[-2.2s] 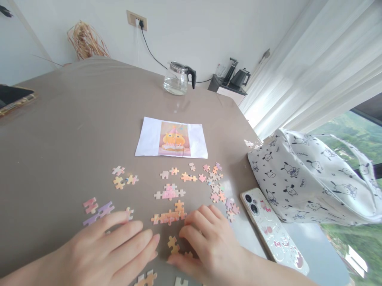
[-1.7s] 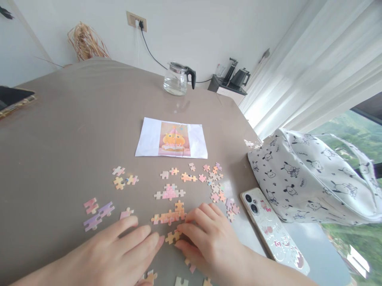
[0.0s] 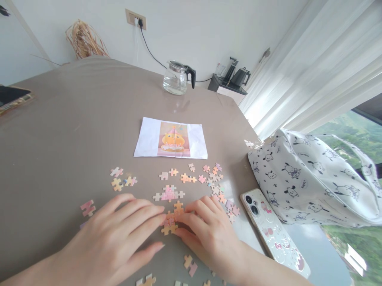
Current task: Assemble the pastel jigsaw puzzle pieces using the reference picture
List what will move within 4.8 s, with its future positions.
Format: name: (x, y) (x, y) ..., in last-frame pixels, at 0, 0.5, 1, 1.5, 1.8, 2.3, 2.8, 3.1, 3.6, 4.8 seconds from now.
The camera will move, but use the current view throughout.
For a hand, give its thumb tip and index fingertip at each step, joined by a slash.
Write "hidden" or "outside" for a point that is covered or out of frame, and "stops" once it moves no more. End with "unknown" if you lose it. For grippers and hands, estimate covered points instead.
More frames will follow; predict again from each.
left hand: (162, 233)/(166, 220) (167, 228)/(169, 226) (167, 224)/(173, 220) (164, 226)/(171, 211) (164, 225)/(171, 214) (168, 232)/(168, 223) (171, 255)/(169, 227) (171, 263)/(169, 228) (169, 266)/(169, 227) (170, 270)/(169, 228)
right hand: (177, 225)/(176, 221) (176, 225)/(172, 225) (177, 227)/(172, 229) (177, 226)/(172, 227) (179, 228)/(177, 230) (180, 229)/(181, 235) (177, 231)/(179, 238) (178, 230)/(178, 237) (179, 232)/(180, 242) (177, 248)/(175, 245)

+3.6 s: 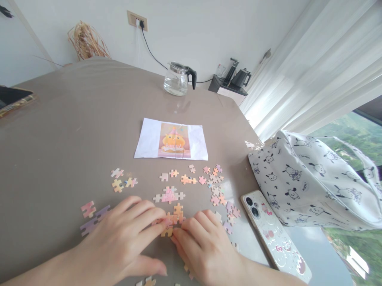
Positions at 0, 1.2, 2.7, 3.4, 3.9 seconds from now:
yellow-orange jigsaw piece: (167, 231) (166, 231) (164, 232) (164, 233) (166, 243)
left hand: (169, 269)/(169, 229) (169, 273)/(169, 230) (161, 244)/(171, 225) (160, 241)/(169, 225) (167, 246)/(170, 220)
right hand: (179, 235)/(180, 244) (177, 250)/(175, 248) (174, 256)/(173, 251) (177, 246)/(174, 242) (176, 251)/(178, 256)

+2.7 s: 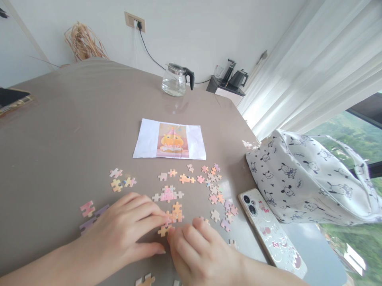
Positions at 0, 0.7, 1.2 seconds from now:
yellow-orange jigsaw piece: (163, 230) (163, 231) (165, 241)
right hand: (173, 253)/(172, 248) (176, 244)/(173, 241) (175, 248)/(177, 253)

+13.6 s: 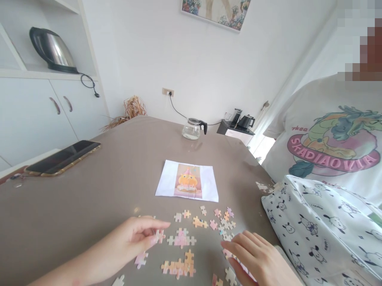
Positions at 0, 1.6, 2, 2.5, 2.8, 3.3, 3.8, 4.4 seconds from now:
pale pink-white jigsaw piece: (160, 236) (175, 249) (175, 251) (173, 252) (172, 253) (171, 252) stops
left hand: (159, 235)/(166, 227) (171, 244)/(175, 240) (170, 244)/(173, 240) (165, 248)/(172, 246) (164, 248)/(171, 248) (167, 245)/(172, 249) (166, 245)/(173, 252) (168, 245)/(173, 254)

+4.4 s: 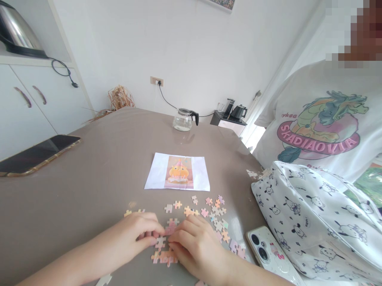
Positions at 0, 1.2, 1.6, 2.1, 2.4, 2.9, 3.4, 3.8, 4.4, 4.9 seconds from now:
pale pink-white jigsaw piece: (160, 242) (160, 219) (164, 218) (163, 219) (162, 219) (163, 219) (163, 219) (163, 221) stops
left hand: (158, 236)/(164, 244) (157, 213)/(164, 217) (160, 212)/(170, 214) (159, 213)/(166, 217) (158, 211)/(165, 217) (158, 212)/(166, 217) (159, 212)/(165, 216) (159, 214)/(165, 218) (160, 215)/(168, 219) (159, 215)/(167, 221)
right hand: (172, 241)/(171, 247) (175, 239)/(175, 243) (172, 241)/(174, 239) (170, 246)/(169, 238) (171, 246)/(170, 241) (171, 245)/(169, 239) (169, 247)/(165, 236) (168, 248)/(166, 238) (167, 247)/(165, 237) (165, 249)/(164, 231)

